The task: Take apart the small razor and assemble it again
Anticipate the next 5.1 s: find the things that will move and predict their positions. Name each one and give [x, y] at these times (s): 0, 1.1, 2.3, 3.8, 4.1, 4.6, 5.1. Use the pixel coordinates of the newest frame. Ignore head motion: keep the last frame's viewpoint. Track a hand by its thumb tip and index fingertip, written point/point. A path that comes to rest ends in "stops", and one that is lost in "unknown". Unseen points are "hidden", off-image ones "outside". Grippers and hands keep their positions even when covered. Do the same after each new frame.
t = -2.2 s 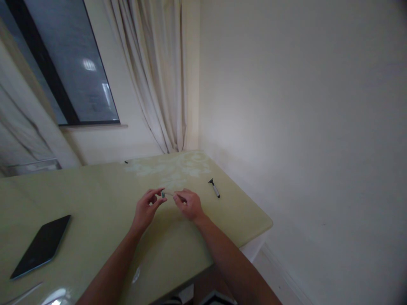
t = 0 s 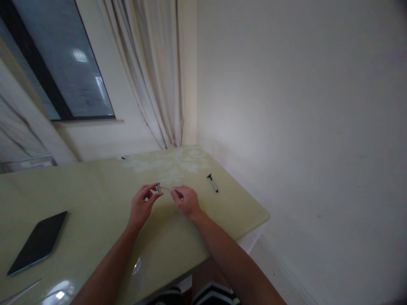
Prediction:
razor blade cartridge: [159, 189] [159, 188] [161, 189] [162, 191] [160, 188] [170, 197] [198, 190]
slim toothbrush with dark bristles: [171, 191] [174, 189] [173, 190] [173, 191] [180, 183] [222, 172] [222, 176]
left hand: [162, 190]/[160, 184] [162, 190]/[160, 185] [163, 191]/[162, 184] [164, 193]/[163, 186] [164, 192]/[161, 187] [172, 189]/[175, 195] [201, 180]/[202, 182]
right hand: [170, 193]/[170, 196] [173, 190]/[172, 193] [173, 190]/[172, 194] [173, 190]/[174, 196] [180, 183]/[179, 189] [221, 173]/[217, 174] [222, 182]/[218, 180]

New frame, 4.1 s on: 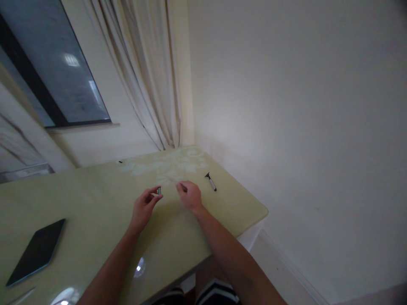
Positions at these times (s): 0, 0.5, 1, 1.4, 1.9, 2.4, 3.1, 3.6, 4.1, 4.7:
black and silver razor handle: [212, 183] [212, 183] [212, 183] [212, 183] [212, 183] [211, 180] [158, 193] [156, 198] stops
razor blade cartridge: [159, 191] [171, 197] [199, 189] [201, 187] [202, 186] [182, 194] [143, 200] stops
razor blade cartridge: [207, 175] [207, 175] [207, 175] [207, 175] [207, 175] [207, 175] [154, 187] [151, 189] stops
slim toothbrush with dark bristles: [178, 184] [220, 171] [221, 175] [218, 179] [218, 180] [217, 180] [217, 180] [216, 180] [169, 188] [169, 194]
left hand: [162, 194]/[160, 189] [170, 191]/[174, 197] [200, 179]/[201, 181] [198, 190]/[199, 188] [203, 189]/[202, 184] [182, 197]/[181, 192] [149, 203]/[148, 198] [156, 197]/[151, 195] [147, 201]/[147, 198] [159, 195]/[154, 205]
right hand: [178, 184]/[178, 190] [219, 172]/[215, 173] [221, 181]/[217, 179] [218, 182]/[215, 179] [217, 183]/[215, 179] [211, 184]/[214, 185] [158, 195]/[162, 195] [212, 179]/[211, 174] [172, 189]/[170, 186] [187, 186]/[186, 187]

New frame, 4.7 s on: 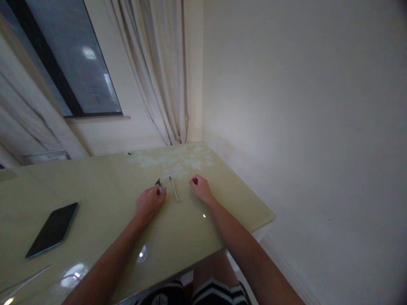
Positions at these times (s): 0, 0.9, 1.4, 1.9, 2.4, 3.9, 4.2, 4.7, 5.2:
black and silver razor handle: [160, 189] [184, 186] [184, 191] [185, 193] [218, 173] [200, 182] [199, 183] [194, 185] [189, 184]
razor blade cartridge: [147, 192] [146, 192] [146, 192] [146, 192] [146, 192] [146, 192] [146, 192] [156, 186] [177, 186]
razor blade cartridge: [157, 181] [176, 178] [173, 187] [173, 188] [201, 185] [212, 180] stops
left hand: [164, 188]/[159, 197] [175, 185]/[174, 183] [177, 192]/[176, 182] [176, 193]/[177, 183] [202, 191]/[201, 183] [167, 197]/[166, 195] [171, 190]/[169, 190] [159, 186]/[160, 187] [179, 187]/[179, 186]
right hand: [192, 182]/[191, 183] [180, 182]/[180, 183] [178, 187]/[178, 192] [178, 190]/[179, 196] [221, 161]/[212, 167] [198, 171]/[194, 180] [197, 171]/[193, 181] [188, 178]/[189, 184] [180, 187]/[181, 187]

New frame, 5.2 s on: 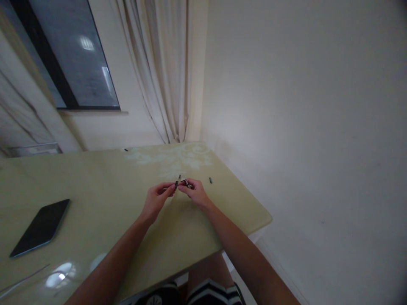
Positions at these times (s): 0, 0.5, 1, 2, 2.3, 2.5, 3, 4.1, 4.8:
black and silver razor handle: [188, 184] [187, 182] [185, 185] [186, 188] [186, 191] [184, 193] stops
right hand: [178, 187]/[179, 187] [180, 185]/[180, 186] [179, 187]/[178, 189] [179, 187]/[183, 192] [183, 182]/[179, 192] [181, 185]/[178, 195] [180, 187]/[177, 194] [181, 186]/[176, 193] [179, 188]/[180, 197]

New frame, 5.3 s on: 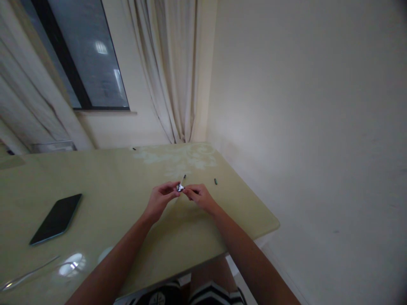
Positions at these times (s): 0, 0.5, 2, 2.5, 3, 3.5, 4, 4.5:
black and silver razor handle: [187, 191] [187, 190] [223, 180] [223, 183] stops
razor blade cartridge: [178, 187] [179, 186] [219, 173] stops
razor blade cartridge: [216, 181] [216, 181] [216, 181] [214, 181] [212, 181] [184, 186] [189, 187] [191, 193]
slim toothbrush with dark bristles: [182, 184] [182, 184] [181, 188] [208, 173] [224, 170] [195, 181] stops
left hand: [181, 193]/[179, 184] [181, 192]/[181, 183] [179, 195]/[175, 202] [200, 183]/[200, 191] [213, 183]/[212, 180] [186, 190]/[182, 184] [191, 191]/[188, 185] [192, 196]/[192, 186]
right hand: [183, 190]/[184, 198] [183, 188]/[183, 196] [223, 178]/[222, 180] [206, 170]/[203, 177] [222, 167]/[219, 173] [188, 185]/[189, 190] [191, 186]/[193, 189] [189, 187]/[188, 190]

